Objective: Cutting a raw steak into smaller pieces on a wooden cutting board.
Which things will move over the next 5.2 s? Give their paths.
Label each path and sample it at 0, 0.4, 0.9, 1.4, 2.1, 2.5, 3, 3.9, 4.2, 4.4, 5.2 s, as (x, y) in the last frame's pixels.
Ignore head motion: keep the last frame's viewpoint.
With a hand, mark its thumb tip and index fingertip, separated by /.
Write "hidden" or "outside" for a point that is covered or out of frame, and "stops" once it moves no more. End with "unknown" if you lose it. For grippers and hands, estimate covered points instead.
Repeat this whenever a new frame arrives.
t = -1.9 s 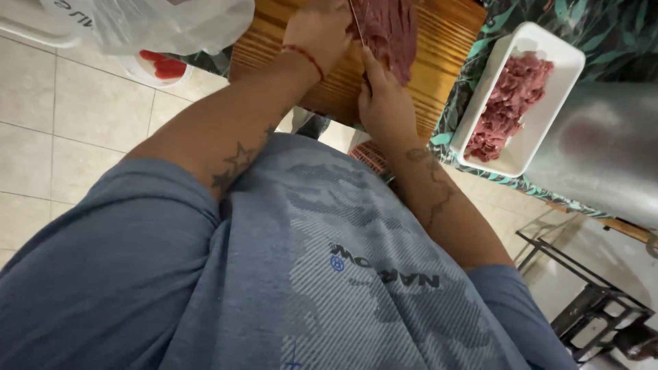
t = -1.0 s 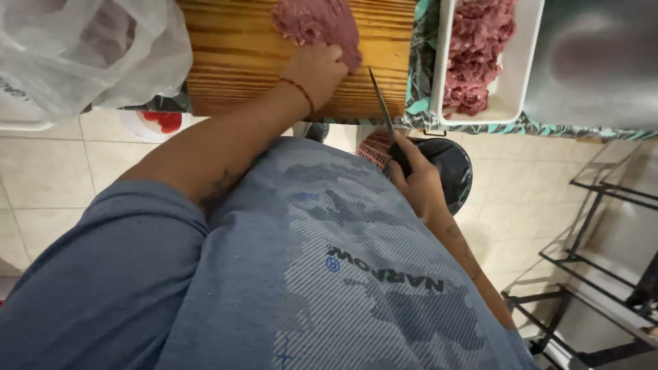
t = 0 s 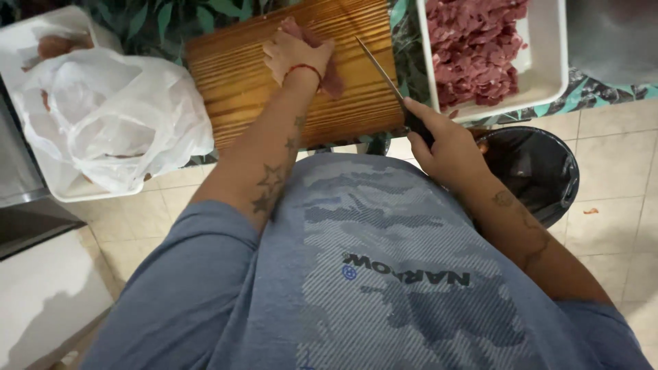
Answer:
black-handled kitchen knife: (399, 97) (414, 97) (425, 101) (418, 109) (400, 101) (400, 99) (382, 93) (380, 104) (390, 106) (375, 96) (355, 84)
raw red steak: (313, 57) (308, 59) (268, 75) (315, 78) (320, 70) (327, 69) (330, 70) (329, 74) (333, 72) (330, 74) (320, 69)
left hand: (322, 36)/(273, 28) (309, 47)/(303, 45) (263, 58)/(258, 51) (334, 82)/(334, 72) (349, 73)/(345, 47) (352, 73)/(350, 42) (359, 69)/(356, 51) (353, 59)/(347, 51) (352, 70)/(343, 48) (348, 72)/(343, 52) (345, 64)/(337, 61)
right hand: (410, 137)/(409, 98) (422, 137)/(426, 99) (427, 143)/(435, 105) (423, 153)/(430, 117) (403, 139)/(409, 101) (402, 136)/(409, 99) (387, 135)/(388, 97) (385, 139)/(383, 104) (393, 146)/(393, 110) (381, 137)/(381, 100) (365, 119)/(362, 87)

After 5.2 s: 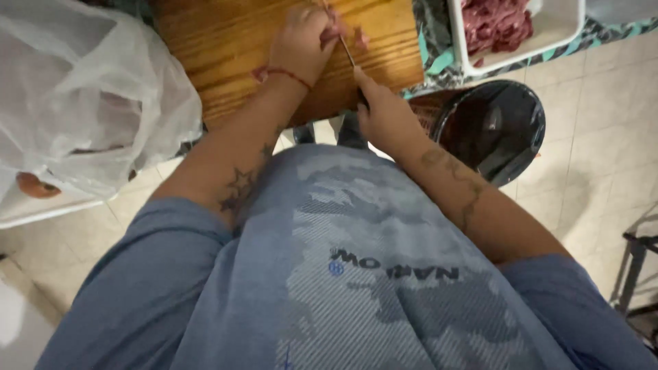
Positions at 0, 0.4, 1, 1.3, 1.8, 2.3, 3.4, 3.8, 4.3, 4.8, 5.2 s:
black-handled kitchen knife: (353, 65) (374, 96) (342, 75) (338, 74) (342, 87) (355, 97) (330, 80) (329, 82) (351, 109) (343, 105) (332, 97)
raw red steak: (311, 45) (314, 48) (308, 49) (305, 50) (308, 49) (309, 54) (313, 56) stops
left hand: (339, 40)/(330, 37) (331, 49)/(320, 27) (325, 48)/(317, 36) (322, 45)/(312, 38) (321, 45)/(310, 34) (322, 68)/(307, 36) (320, 58)/(310, 43) (319, 62)/(309, 48) (318, 54)/(308, 44) (319, 75)/(304, 46) (320, 70)/(308, 49)
right hand: (363, 105)/(360, 69) (383, 139)/(378, 103) (351, 117)/(349, 79) (348, 113)/(344, 77) (356, 127)/(351, 90) (365, 140)/(362, 102) (341, 119)/(335, 79) (342, 123)/(335, 83) (362, 149)/(357, 114) (358, 149)/(351, 109) (346, 140)/(338, 100)

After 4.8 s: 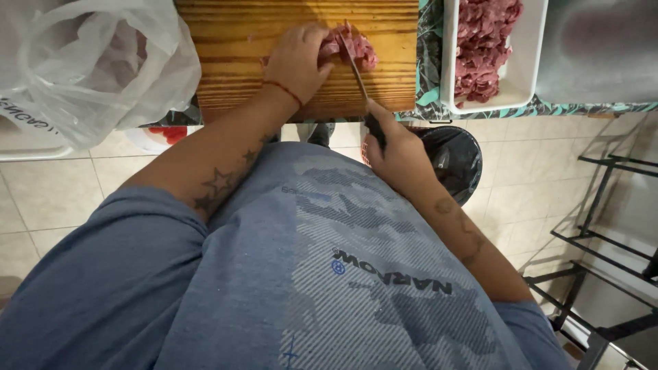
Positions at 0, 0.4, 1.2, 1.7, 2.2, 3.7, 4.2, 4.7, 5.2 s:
black-handled kitchen knife: (365, 95) (350, 86) (343, 77) (366, 113) (353, 89) (364, 98) (342, 87) (340, 83) (345, 92)
left hand: (330, 65)/(325, 32) (331, 60)/(327, 37) (332, 59)/(325, 36) (332, 54)/(326, 36) (329, 66)/(326, 44) (327, 66)/(317, 44) (326, 61)/(322, 47) (329, 58)/(324, 50) (326, 51)/(320, 45)
right hand: (369, 140)/(372, 100) (354, 130)/(355, 91) (347, 117)/(347, 80) (372, 149)/(373, 116) (359, 133)/(360, 94) (371, 142)/(371, 107) (350, 128)/(349, 90) (348, 122)/(346, 84) (350, 130)/(348, 91)

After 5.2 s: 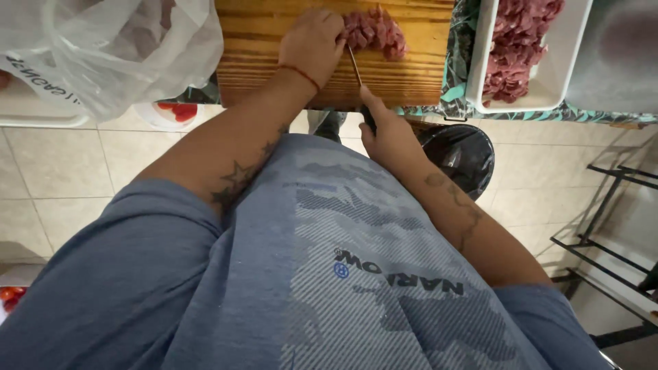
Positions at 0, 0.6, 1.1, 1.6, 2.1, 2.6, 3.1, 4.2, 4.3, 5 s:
black-handled kitchen knife: (361, 84) (379, 106) (369, 89) (371, 92) (362, 88) (367, 98) (361, 93) (354, 87) (345, 73) (353, 93)
left hand: (343, 38)/(337, 31) (344, 45)/(338, 31) (341, 53)/(338, 39) (345, 39)/(338, 32) (335, 54)/(332, 40) (338, 41)/(330, 34) (331, 57)/(328, 43) (326, 51)/(321, 48) (327, 48)/(322, 45) (319, 54)/(312, 47)
right hand: (362, 124)/(365, 83) (381, 144)/(383, 109) (373, 132)/(373, 93) (376, 133)/(377, 96) (369, 131)/(369, 94) (373, 135)/(373, 98) (370, 134)/(368, 96) (362, 128)/(360, 89) (358, 121)/(354, 82) (365, 133)/(361, 95)

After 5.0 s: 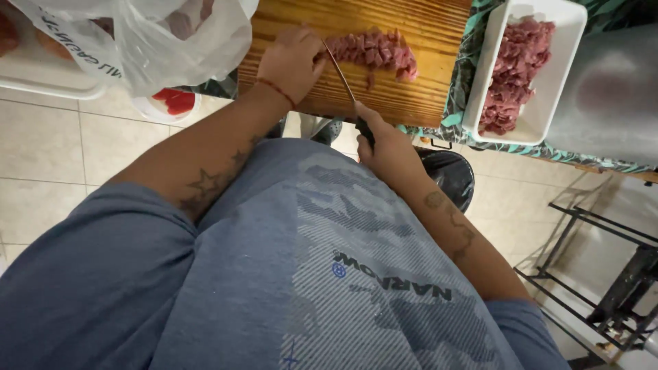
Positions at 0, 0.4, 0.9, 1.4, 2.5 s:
black-handled kitchen knife: (353, 98) (351, 98) (352, 104) (346, 106) (434, 156)
left hand: (324, 57)/(318, 49) (328, 50)/(320, 48) (315, 62)/(310, 54) (319, 58)/(311, 55) (377, 67)/(376, 54)
right hand: (359, 138)/(361, 101) (357, 134)/(358, 98) (357, 147)/(359, 110) (353, 143)/(353, 108) (422, 188)/(441, 164)

